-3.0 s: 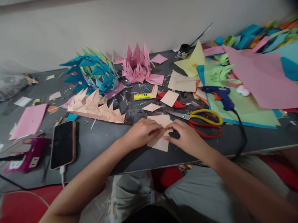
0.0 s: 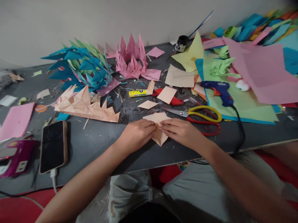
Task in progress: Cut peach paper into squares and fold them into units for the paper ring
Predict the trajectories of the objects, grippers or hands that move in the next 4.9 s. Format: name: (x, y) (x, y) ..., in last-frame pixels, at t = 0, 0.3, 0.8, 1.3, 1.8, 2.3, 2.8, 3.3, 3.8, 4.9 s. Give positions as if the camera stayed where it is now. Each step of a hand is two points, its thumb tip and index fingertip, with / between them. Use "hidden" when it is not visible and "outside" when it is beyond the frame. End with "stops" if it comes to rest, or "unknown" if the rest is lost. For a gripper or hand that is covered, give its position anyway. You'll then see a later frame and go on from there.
peach paper folded into a pointed unit: (160, 134) (160, 135) (160, 134) (160, 135) (160, 134) (159, 133) (160, 124) (163, 129) (160, 129) (159, 134)
left hand: (154, 132)/(156, 130) (154, 132)/(155, 131) (155, 132)/(155, 132) (162, 137)/(160, 125) (168, 158)/(160, 129) (152, 128)/(153, 125) (157, 120)/(153, 123) (160, 128)/(159, 123) (158, 128)/(157, 127) (154, 133)/(154, 133)
right hand: (165, 131)/(160, 130) (165, 131)/(160, 130) (165, 130)/(160, 131) (165, 135)/(167, 138) (161, 126)/(159, 124) (161, 124)/(158, 122) (170, 126)/(168, 117) (168, 125)/(164, 128) (166, 132)/(161, 122) (159, 129)/(157, 128)

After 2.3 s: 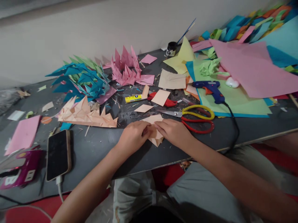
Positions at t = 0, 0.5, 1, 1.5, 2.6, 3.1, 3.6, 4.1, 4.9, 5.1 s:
peach paper folded into a pointed unit: (156, 135) (155, 126) (158, 131) (156, 131) (155, 136) (155, 136) (156, 137) (155, 136) (157, 136) (158, 135)
left hand: (148, 130)/(150, 128) (151, 123)/(149, 126) (154, 130)/(154, 125) (153, 130)/(152, 129) (151, 135)/(150, 135) (148, 137)/(150, 137) (148, 137)/(150, 139) (146, 142)/(142, 143) (149, 141)/(145, 142) (152, 141)/(147, 140)
right hand: (157, 127)/(155, 125) (164, 127)/(162, 119) (162, 127)/(160, 130) (161, 133)/(157, 124) (155, 131)/(153, 130) (158, 135)/(155, 136) (160, 134)/(154, 136) (159, 134)/(154, 135) (162, 129)/(164, 131) (163, 131)/(161, 128)

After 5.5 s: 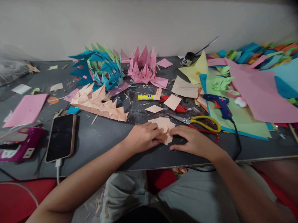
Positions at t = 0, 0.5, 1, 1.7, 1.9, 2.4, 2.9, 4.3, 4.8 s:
left hand: (162, 141)/(160, 136) (162, 141)/(161, 139) (162, 140)/(161, 140) (161, 138)/(163, 140) (159, 141)/(159, 142) (164, 148)/(165, 139) (161, 140)/(162, 140) (162, 135)/(162, 138) (158, 134)/(159, 134)
right hand: (171, 147)/(170, 137) (166, 145)/(164, 137) (168, 139)/(165, 139) (167, 134)/(167, 136) (167, 133)/(168, 136) (166, 133)/(169, 131) (172, 133)/(173, 132) (167, 132)/(164, 133) (165, 135)/(160, 131)

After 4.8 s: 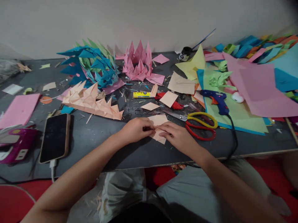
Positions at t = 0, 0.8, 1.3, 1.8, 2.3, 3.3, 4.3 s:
left hand: (154, 132)/(154, 132) (152, 134)/(153, 134) (148, 137)/(147, 138) (156, 137)/(151, 138) (158, 137)/(158, 137) (156, 139)/(158, 141) (159, 150)/(158, 141)
right hand: (161, 133)/(155, 129) (164, 132)/(157, 134) (165, 134)/(155, 131) (162, 138)/(160, 134) (167, 136)/(161, 137) (161, 131)/(163, 133) (166, 129)/(167, 130)

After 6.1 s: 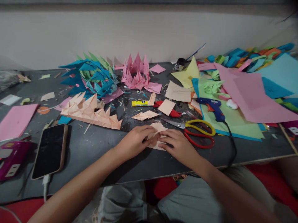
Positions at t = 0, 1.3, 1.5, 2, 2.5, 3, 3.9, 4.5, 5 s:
peach paper square: (157, 136) (161, 133) (160, 134) (160, 135) (160, 135) (159, 140) (159, 135) (165, 127) (162, 141)
left hand: (153, 139)/(158, 133) (157, 138)/(156, 125) (156, 136)/(155, 130) (156, 136)/(155, 133) (157, 136)/(155, 133) (157, 145)/(156, 145) (157, 141)/(154, 132) (150, 143)/(154, 132) (162, 148)/(164, 143)
right hand: (159, 144)/(157, 141) (166, 138)/(173, 139) (166, 138)/(170, 128) (166, 137)/(166, 134) (166, 136)/(166, 135) (166, 139)/(167, 138) (171, 136)/(178, 123) (178, 129)/(184, 120) (169, 140)/(169, 128)

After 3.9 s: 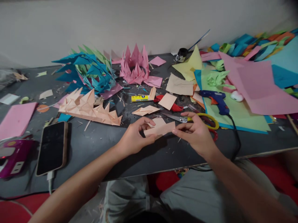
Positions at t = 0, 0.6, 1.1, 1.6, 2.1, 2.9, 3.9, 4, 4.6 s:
peach paper square: (160, 130) (166, 122) (162, 137) (164, 140) (163, 143) (162, 146) (162, 146) (162, 147) (165, 147)
left hand: (158, 137)/(154, 128) (150, 139)/(154, 128) (163, 144)/(165, 138) (158, 130)/(154, 138) (152, 135)/(149, 137) (155, 138)/(155, 138) (157, 142)/(156, 142) (159, 143)/(158, 141) (165, 158)/(161, 141)
right hand: (172, 132)/(179, 118) (179, 124)/(186, 115) (170, 135)/(170, 123) (172, 132)/(179, 143) (165, 131)/(168, 135) (168, 140)/(162, 139) (166, 140)/(160, 139) (166, 140)/(160, 138) (168, 141)/(164, 138)

